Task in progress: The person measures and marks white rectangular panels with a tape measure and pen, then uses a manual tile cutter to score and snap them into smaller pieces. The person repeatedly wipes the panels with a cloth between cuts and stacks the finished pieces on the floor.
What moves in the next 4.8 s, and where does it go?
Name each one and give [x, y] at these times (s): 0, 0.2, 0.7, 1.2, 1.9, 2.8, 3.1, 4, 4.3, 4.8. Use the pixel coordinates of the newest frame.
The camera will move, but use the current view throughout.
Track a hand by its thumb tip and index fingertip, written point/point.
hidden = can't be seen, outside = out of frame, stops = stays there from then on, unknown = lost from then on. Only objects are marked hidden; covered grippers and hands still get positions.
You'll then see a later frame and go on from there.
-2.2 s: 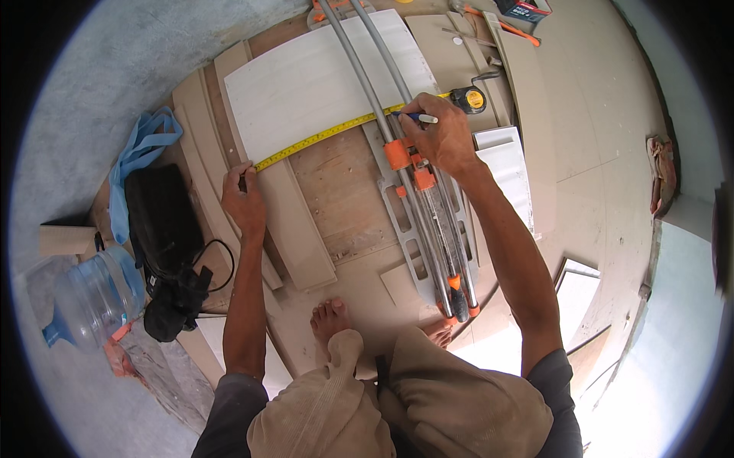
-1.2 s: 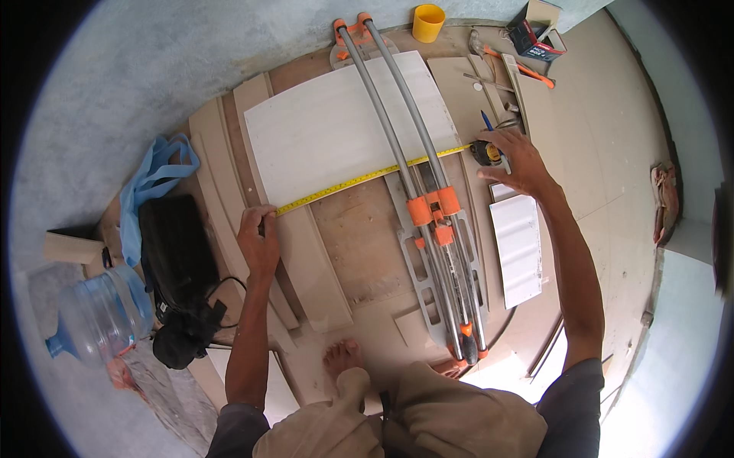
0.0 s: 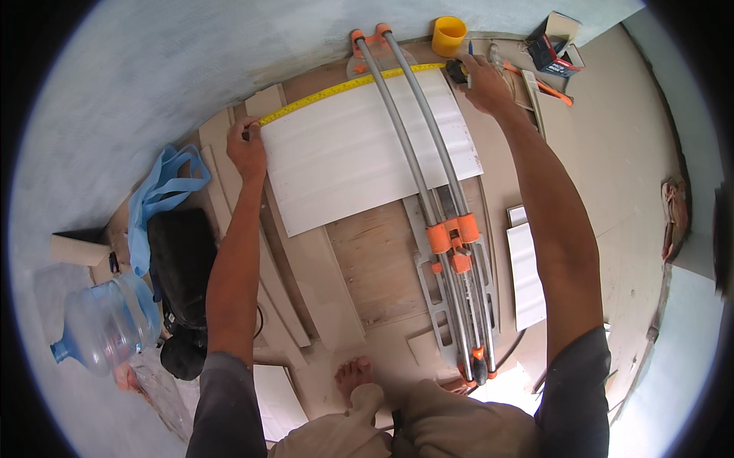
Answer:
yellow and black tape measure: [458, 71] [459, 69] [459, 65] [466, 65] [467, 66] [452, 67] [457, 65] [459, 67] [464, 68] [557, 138]
blue and white pen: [470, 53] [472, 51] [477, 52] [417, 76] [415, 72] [469, 57] [473, 49] [478, 48] [482, 47] [575, 124]
left hand: [254, 123]/[256, 119] [256, 122]/[257, 118] [255, 121]/[257, 117] [255, 123]/[255, 118] [257, 122]/[257, 117] [255, 123]/[255, 119] [254, 123]/[254, 118] [244, 110]/[247, 105] [247, 107]/[250, 103] [301, 102]/[301, 85]
right hand: [459, 85]/[460, 57] [461, 83]/[462, 54] [459, 71]/[468, 41] [412, 76]/[418, 69] [403, 75]/[411, 71] [451, 55]/[454, 49] [458, 76]/[469, 55] [452, 77]/[472, 59] [455, 80]/[480, 63] [548, 145]/[568, 134]

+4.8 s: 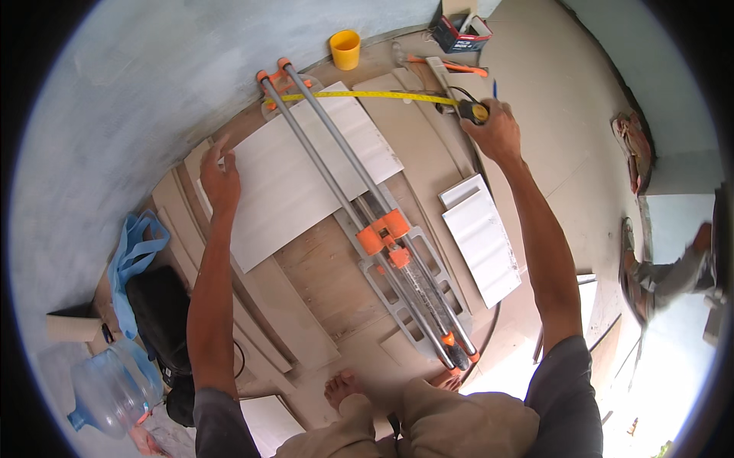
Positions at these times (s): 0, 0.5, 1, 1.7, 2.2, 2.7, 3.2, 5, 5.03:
yellow and black tape measure: [473, 111] [548, 196] [544, 200] stops
blue and white pen: [495, 92] [568, 200] [565, 204] [466, 144] [413, 141] stops
large white tile: [300, 169] [297, 169] [295, 170] [298, 168] [297, 168] [295, 172] [293, 180] [274, 175] [274, 175]
tile cutter's orange carriage with handle: [384, 235] [384, 235] [384, 235] [384, 235] [384, 235] [393, 246] [402, 235] [379, 174] [379, 173]
left hand: [229, 152]/[225, 136] [292, 203]/[264, 166] [311, 230]/[290, 175] [303, 230]/[285, 176] [308, 232]/[288, 176] [313, 230]/[290, 175] [317, 227]/[293, 174] [323, 233]/[291, 174] [323, 233]/[292, 175]
right hand: [466, 121]/[485, 103] [536, 196]/[553, 202] [532, 201]/[552, 206] [466, 172]/[460, 161] [436, 167]/[439, 158] [456, 372]/[471, 358] [464, 368]/[472, 351] [447, 299]/[457, 312] [448, 299]/[458, 312]

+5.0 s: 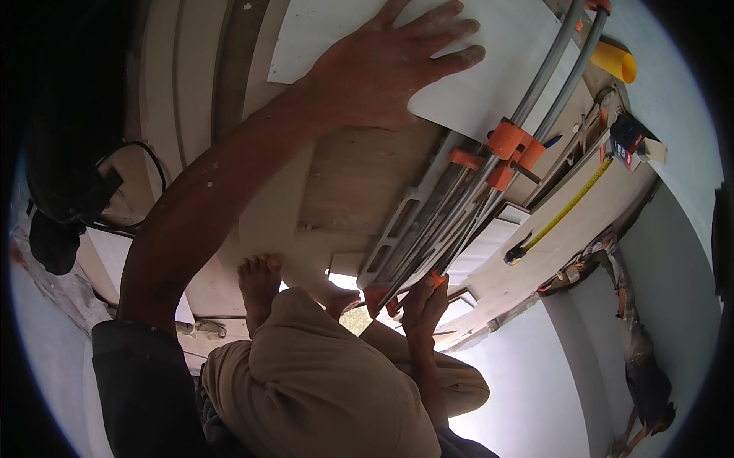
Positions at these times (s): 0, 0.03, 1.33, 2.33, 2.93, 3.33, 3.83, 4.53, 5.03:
tile cutter's orange carriage with handle: [514, 149] [515, 149] [578, 38] [631, 31] [627, 29] [627, 31] [634, 32] [496, 181] [478, 222]
left hand: [421, 129]/[487, 54] [421, 129]/[486, 56] [399, 118]/[473, 57] [403, 108]/[472, 48] [399, 104]/[467, 45] [400, 103]/[468, 47] [400, 105]/[464, 46] [401, 98]/[469, 42] [398, 86]/[461, 34]
right hand: [431, 274]/[422, 282] [432, 274]/[422, 283] [488, 176]/[478, 185] [546, 131]/[521, 146] [525, 123]/[536, 127] [513, 114]/[555, 124] [515, 115]/[547, 130] [407, 297]/[408, 290] [511, 173]/[496, 160]

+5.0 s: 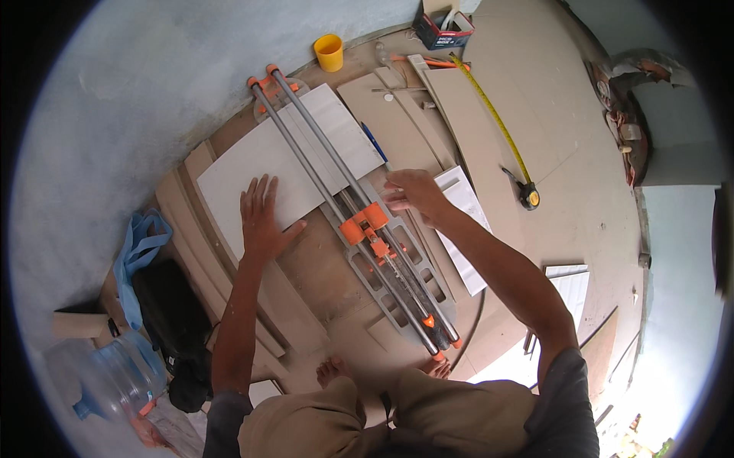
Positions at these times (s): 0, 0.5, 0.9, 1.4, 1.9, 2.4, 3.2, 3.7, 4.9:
large white tile: [287, 166] [263, 184] [260, 183] [251, 186] [197, 224] [373, 235] [557, 330] [551, 326] [551, 326]
narrow white tile piece: hidden [348, 127] [445, 188] [472, 235] stops
large white tile: [264, 393] [264, 393] [264, 393] [264, 393] [264, 393] [264, 393] [264, 393] [264, 393] [278, 412]
left hand: [297, 220]/[273, 179] [256, 242]/[261, 241] [264, 220]/[275, 216] [246, 220]/[253, 213] [204, 272]/[206, 257] [319, 308]/[310, 273] [310, 323]/[314, 311] [230, 409]/[230, 408] [304, 442]/[312, 442]
right hand: [390, 176]/[387, 181] [385, 148]/[389, 152] [486, 222]/[485, 222] [498, 270]/[493, 272] [487, 282]/[480, 278] [482, 290]/[440, 292] [572, 327]/[563, 324] [584, 286]/[578, 287] [283, 383]/[277, 369]

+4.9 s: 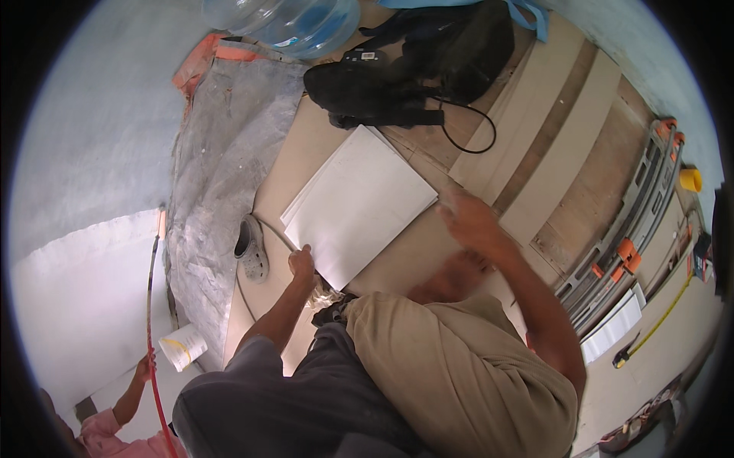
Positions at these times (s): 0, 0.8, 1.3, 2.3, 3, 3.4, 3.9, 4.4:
large white tile: [360, 206] [355, 219] [479, 182] [583, 122] [588, 126] [595, 139] [609, 151] [609, 151]
left hand: [310, 242]/[311, 250] [280, 236]/[288, 233] [270, 157]/[283, 147] [509, 35]/[510, 44] [544, 45]/[535, 59] [568, 64]/[541, 58] [431, 208]/[404, 205] [314, 273]/[298, 276]
right hand: [445, 211]/[451, 196] [391, 197]/[408, 196] [521, 179]/[519, 184] [639, 277]/[630, 268] [642, 297]/[638, 296] [612, 360]/[614, 362] [606, 367]/[605, 365] [621, 349]/[621, 346]

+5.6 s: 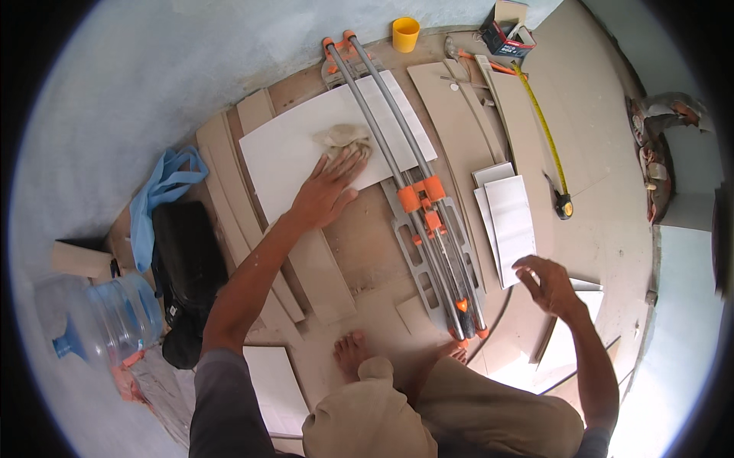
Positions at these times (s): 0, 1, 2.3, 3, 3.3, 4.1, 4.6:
large white tile: [333, 140] [333, 140] [333, 140] [333, 140] [333, 140] [331, 142] [350, 132]
beige cloth rag: [344, 143] [387, 151] [321, 166] [347, 143] [289, 162] [372, 270] [372, 270]
left hand: [355, 184]/[364, 157] [369, 190]/[383, 168] [351, 215]/[346, 185] [347, 114]/[341, 92] [272, 146]/[264, 127] [267, 199]/[257, 201] [286, 181]/[279, 196]
right hand: [523, 269]/[519, 265] [498, 275]/[495, 271] [497, 195]/[489, 195] [484, 177]/[476, 179] [490, 189]/[481, 190] [425, 134]/[424, 131] [444, 127]/[446, 124]

